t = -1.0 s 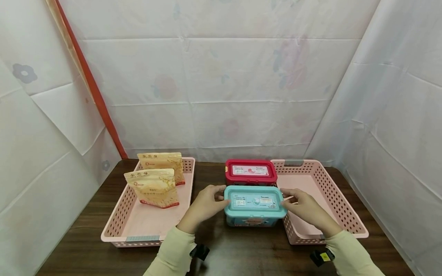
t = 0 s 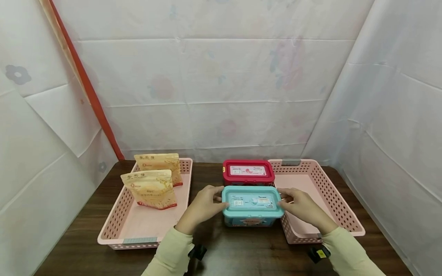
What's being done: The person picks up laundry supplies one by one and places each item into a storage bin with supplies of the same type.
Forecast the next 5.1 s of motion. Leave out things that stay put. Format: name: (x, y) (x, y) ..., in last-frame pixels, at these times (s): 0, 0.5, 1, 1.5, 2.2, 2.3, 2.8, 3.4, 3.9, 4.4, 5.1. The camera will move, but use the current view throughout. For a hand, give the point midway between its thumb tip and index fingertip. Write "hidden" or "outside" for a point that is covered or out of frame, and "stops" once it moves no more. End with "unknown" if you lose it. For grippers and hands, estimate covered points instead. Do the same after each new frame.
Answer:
teal laundry pod box: (253, 205) (253, 204) (245, 205) (239, 206) stops
left hand: (221, 197) (221, 197) (214, 198) (207, 199) (205, 199) stops
right hand: (272, 197) (271, 197) (264, 197) (258, 198) stops

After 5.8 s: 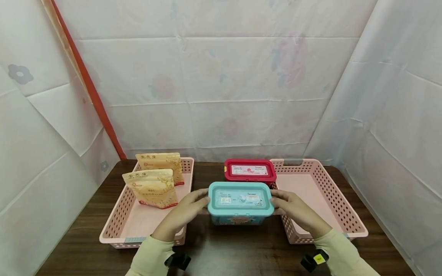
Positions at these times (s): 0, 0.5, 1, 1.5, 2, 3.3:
teal laundry pod box: (240, 202) (241, 196) (243, 190) (244, 186) (249, 186) (285, 184)
left hand: (204, 194) (204, 188) (203, 182) (202, 177) (208, 177) (246, 176)
right hand: (263, 195) (266, 190) (270, 184) (271, 180) (277, 180) (313, 183)

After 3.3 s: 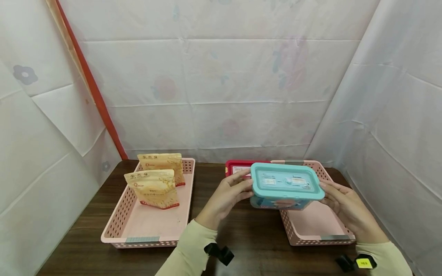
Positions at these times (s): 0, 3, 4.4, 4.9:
teal laundry pod box: (286, 185) (316, 172) (308, 175) (306, 176)
left hand: (247, 176) (285, 163) (284, 171) (280, 176)
right hand: (314, 184) (336, 170) (329, 170) (327, 170)

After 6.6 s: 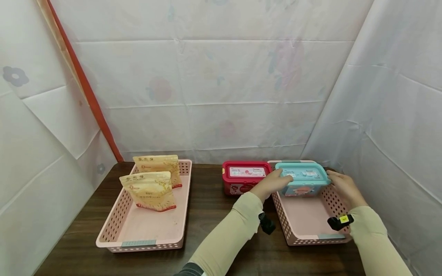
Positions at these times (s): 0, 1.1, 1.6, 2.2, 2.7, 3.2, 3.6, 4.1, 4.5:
left hand: (283, 174) (281, 172) (275, 168) (258, 162) (242, 161) (231, 160) (223, 161) (221, 166) (220, 169)
right hand: (324, 172) (327, 169) (319, 165) (297, 163) (277, 164) (270, 164) (264, 167) (263, 173) (262, 172)

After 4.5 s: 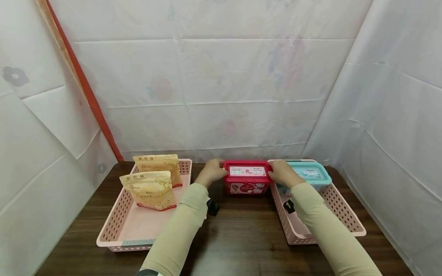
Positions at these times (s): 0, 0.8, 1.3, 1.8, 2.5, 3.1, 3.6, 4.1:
red laundry pod box: (247, 176) (246, 178) (243, 183) (241, 189) (238, 200) (237, 203) stops
left hand: (220, 168) (220, 170) (216, 178) (212, 183) (207, 195) (206, 199) (206, 198) (203, 196)
right hand: (262, 171) (264, 174) (260, 176) (259, 183) (257, 194) stops

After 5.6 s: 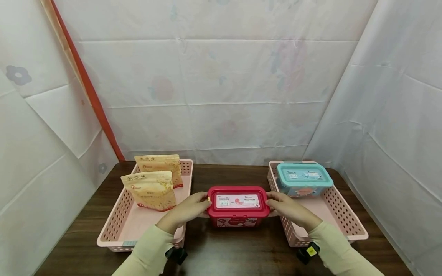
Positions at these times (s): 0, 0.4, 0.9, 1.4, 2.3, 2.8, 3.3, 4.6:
red laundry pod box: (238, 205) (238, 205) (238, 199) (239, 193) (243, 184) (251, 181) (269, 183) (312, 192)
left hand: (206, 201) (205, 200) (203, 193) (203, 185) (206, 175) (214, 173) (232, 174) (276, 185)
right hand: (258, 199) (259, 198) (260, 192) (264, 186) (269, 177) (277, 175) (293, 178) (339, 186)

